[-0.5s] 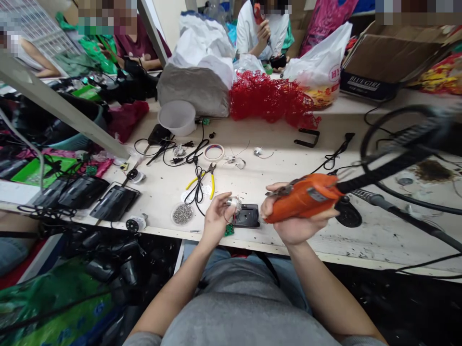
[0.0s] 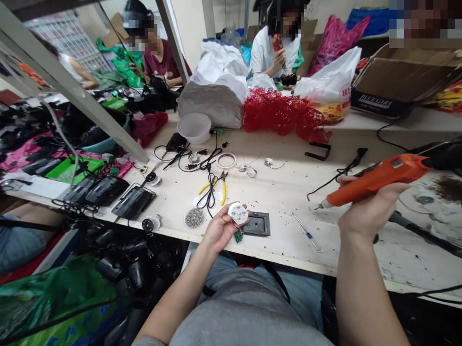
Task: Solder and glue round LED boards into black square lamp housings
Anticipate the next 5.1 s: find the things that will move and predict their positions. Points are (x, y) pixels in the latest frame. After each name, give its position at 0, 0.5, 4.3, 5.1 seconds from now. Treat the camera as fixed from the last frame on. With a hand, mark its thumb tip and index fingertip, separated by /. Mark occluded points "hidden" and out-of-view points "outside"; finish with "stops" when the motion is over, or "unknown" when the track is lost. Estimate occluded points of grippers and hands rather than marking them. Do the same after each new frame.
orange electric screwdriver: (375, 180) (387, 167) hidden hidden
round LED module with motor: (238, 213) (236, 214) (123, 145) (144, 150)
black square lamp housing: (256, 224) (256, 224) (248, 232) hidden
left hand: (235, 216)/(237, 204) (234, 215)/(236, 204) (136, 155)/(125, 135) (147, 165)/(138, 129)
right hand: (408, 181)/(368, 170) (356, 184)/(377, 177) (259, 230)/(259, 232) (117, 152)/(124, 152)

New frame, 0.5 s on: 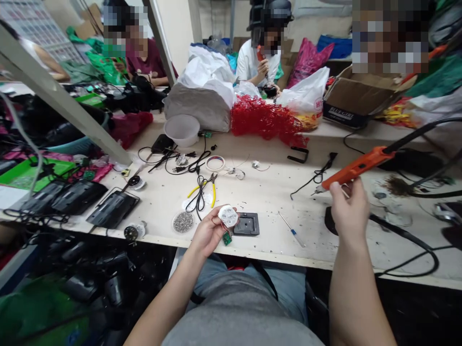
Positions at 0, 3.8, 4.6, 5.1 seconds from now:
round LED module with motor: (228, 216) (100, 144) (117, 151) (126, 161)
black square lamp housing: (246, 224) (242, 232) hidden hidden
black power cord with plug: (199, 195) hidden hidden (141, 183)
left hand: (227, 217)/(228, 207) (121, 156)/(108, 135) (135, 167)/(125, 129) (88, 167)/(91, 161)
right hand: (333, 184)/(349, 178) (252, 231)/(251, 233) (99, 153)/(107, 153) (120, 156)/(127, 167)

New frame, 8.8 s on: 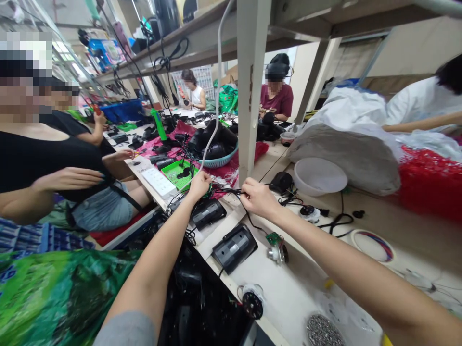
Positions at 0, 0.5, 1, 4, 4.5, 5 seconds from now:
round LED module with motor: (278, 252) (278, 252) (316, 281) outside stops
black power cord with plug: (231, 191) (263, 176) (321, 176) (298, 248) stops
left hand: (209, 179)/(209, 180) (213, 184)/(215, 183) (281, 224)/(285, 188) outside outside outside
right hand: (242, 193)/(242, 198) (283, 177)/(283, 183) (414, 192)/(427, 206) unknown

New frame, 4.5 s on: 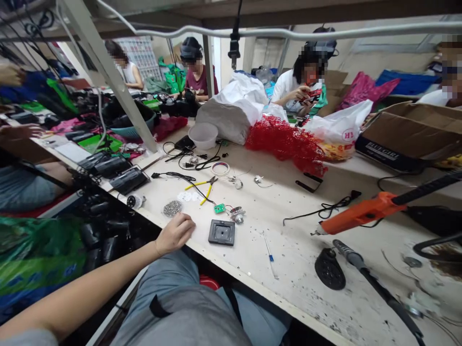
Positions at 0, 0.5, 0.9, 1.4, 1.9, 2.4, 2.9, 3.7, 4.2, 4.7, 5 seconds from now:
round LED module with motor: (237, 214) (237, 214) (238, 214) (237, 214) (241, 211) (221, 226) stops
soldering iron: (370, 277) (370, 277) (370, 277) (370, 277) (370, 277) (370, 277) (370, 277) (370, 277) (347, 308) outside (233, 320)
left hand: (190, 226)/(194, 226) (219, 202)/(224, 200) (218, 210)/(224, 202) (210, 207)/(219, 201) (225, 208)/(227, 206) (206, 234)/(210, 235) (214, 244)/(216, 245) (214, 239)/(217, 241) (210, 234)/(209, 239) (208, 237)/(212, 235) (207, 238)/(213, 238)

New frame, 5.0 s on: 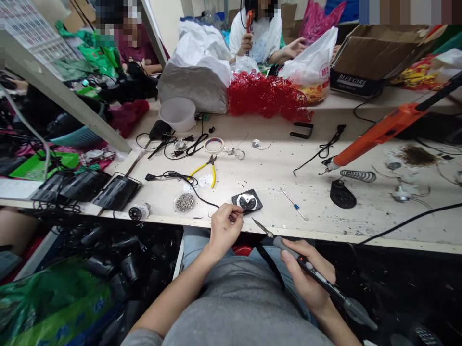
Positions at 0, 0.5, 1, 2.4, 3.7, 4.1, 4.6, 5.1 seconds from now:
soldering iron: (307, 266) (290, 254) (288, 255) (304, 241) (327, 182) (271, 197) (254, 201) (241, 215)
green circuit board with black cord: (205, 117) (205, 117) (205, 117) (205, 117) (264, 107) (227, 170) (230, 185) (226, 201)
left hand: (237, 215)/(243, 212) (237, 213)/(242, 213) (239, 213)/(243, 214) (236, 171)/(234, 178) (195, 108)/(205, 107) (176, 186)/(194, 188) (161, 199)/(175, 193) (208, 220)/(209, 202)
right hand: (285, 249)/(282, 243) (272, 237)/(267, 233) (270, 238)/(265, 233) (298, 241)/(298, 235) (292, 185)/(302, 175) (246, 194)/(257, 183) (244, 191)/(239, 192) (239, 208)/(229, 211)

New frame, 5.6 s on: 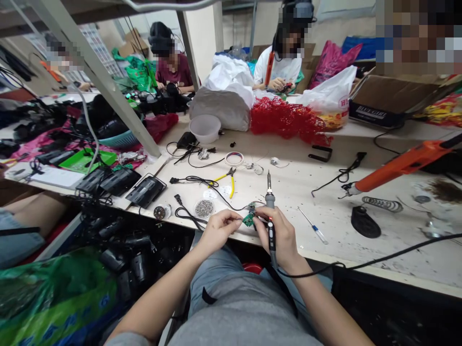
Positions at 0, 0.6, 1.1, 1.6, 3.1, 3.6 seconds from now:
soldering iron: (271, 221) (257, 219) (253, 223) (253, 223) (265, 220) (287, 277)
green circuit board with black cord: (249, 220) (245, 225) (243, 226) (243, 227) (241, 225) (239, 234)
left hand: (243, 222)/(242, 222) (242, 230)/(237, 230) (241, 229)/(232, 228) (243, 230)/(234, 226) (237, 229)/(240, 222) (233, 236)/(239, 229)
right hand: (258, 217)/(256, 212) (246, 215)/(241, 212) (243, 217)/(238, 215) (239, 223)/(237, 215) (253, 217)/(246, 205) (270, 264)/(259, 254)

